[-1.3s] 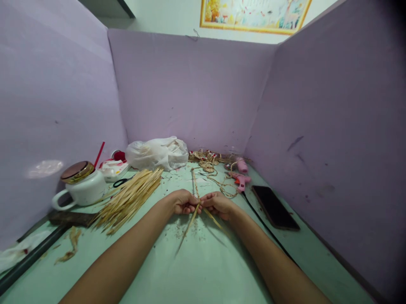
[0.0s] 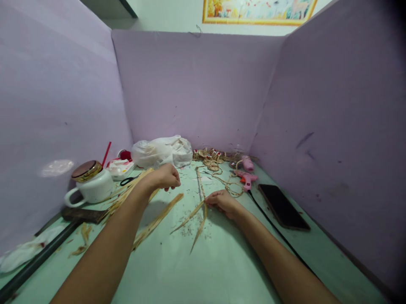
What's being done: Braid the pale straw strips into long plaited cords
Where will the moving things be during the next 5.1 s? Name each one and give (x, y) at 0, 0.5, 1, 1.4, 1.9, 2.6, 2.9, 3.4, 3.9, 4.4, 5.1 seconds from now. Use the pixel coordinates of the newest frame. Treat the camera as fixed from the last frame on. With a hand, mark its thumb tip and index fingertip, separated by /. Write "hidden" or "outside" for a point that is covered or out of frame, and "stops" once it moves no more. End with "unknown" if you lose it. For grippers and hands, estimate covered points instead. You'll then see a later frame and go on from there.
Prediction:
pale straw strip: (157, 220) (156, 205) (149, 197) (150, 202) (171, 222) (178, 223) (182, 222) (204, 246) (224, 243) (234, 231) (231, 231)
pale straw strip: (162, 216) (159, 204) (153, 188) (160, 193) stops
left hand: (177, 187)/(177, 188) (165, 194)/(165, 193) (155, 172)/(150, 176) (161, 178)/(155, 180) (189, 203)/(186, 204) (204, 201)/(198, 205) (201, 203)/(199, 205) (202, 205)/(206, 206) (208, 204)/(208, 204) (203, 204)/(202, 205) (204, 205)/(200, 205)

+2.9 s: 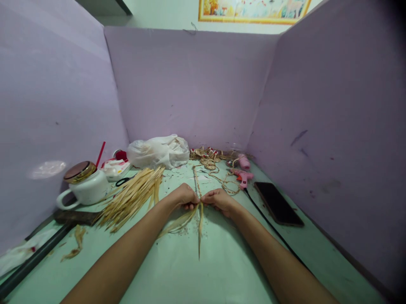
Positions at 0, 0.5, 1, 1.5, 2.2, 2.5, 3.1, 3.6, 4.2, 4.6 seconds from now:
pale straw strip: (179, 221) (201, 245) (220, 241) (230, 229) (227, 230) (227, 230) hidden hidden hidden hidden
left hand: (198, 202)/(195, 205) (199, 204)/(203, 205) (205, 203)/(205, 203) (200, 203)/(199, 204) (200, 204)/(197, 204) (202, 203)/(199, 203) (199, 201)/(197, 201) (199, 203)/(193, 202) (197, 204)/(195, 205) (198, 204)/(195, 205)

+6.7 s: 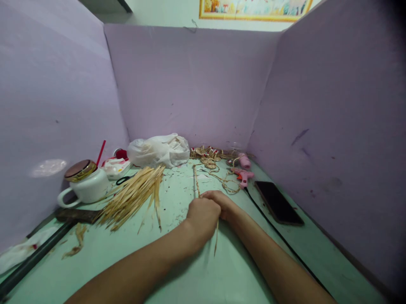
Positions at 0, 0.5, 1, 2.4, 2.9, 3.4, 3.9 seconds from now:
right hand: (202, 200)/(202, 200) (204, 200)/(204, 201) (203, 200)/(204, 202) (201, 208)/(200, 212) (202, 199)/(201, 200) (202, 204)/(203, 205) (200, 205)/(200, 207)

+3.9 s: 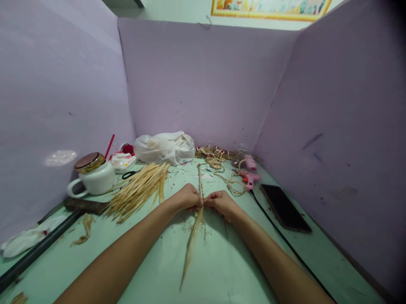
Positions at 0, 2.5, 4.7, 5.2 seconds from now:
pale straw strip: hidden hidden (152, 199) (163, 182)
right hand: (205, 204)/(204, 205) (204, 211)/(204, 216) (155, 192)/(157, 190) (161, 177)/(159, 179)

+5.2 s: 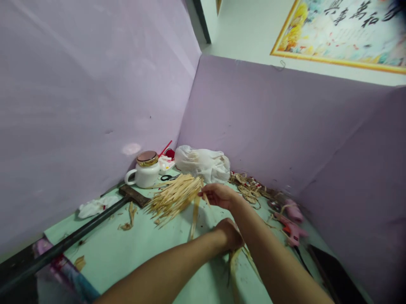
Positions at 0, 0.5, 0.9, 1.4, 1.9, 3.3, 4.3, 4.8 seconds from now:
pale straw strip: (204, 198) (270, 275) (277, 285) (254, 254) outside (255, 297) hidden hidden
right hand: (203, 192)/(202, 194) (282, 290)/(279, 282) (253, 246)/(253, 244) (250, 242)/(246, 243) (251, 242)/(252, 243) (244, 243)/(250, 247) (247, 243)/(248, 245) (248, 243)/(246, 247)

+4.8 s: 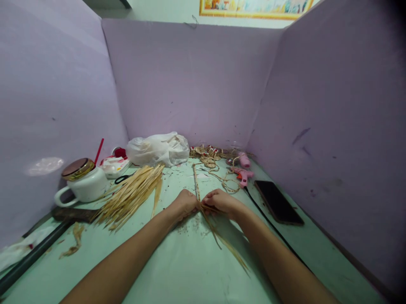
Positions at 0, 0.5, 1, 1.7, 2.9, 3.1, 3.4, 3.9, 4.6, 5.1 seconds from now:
right hand: (204, 205)/(203, 209) (204, 204)/(202, 203) (201, 205)/(204, 204) (203, 205)/(204, 202) (202, 205)/(202, 205) (203, 205)/(204, 204) (205, 205)/(204, 205) (204, 207)/(202, 207) (202, 212)/(202, 217) (203, 208)/(204, 210)

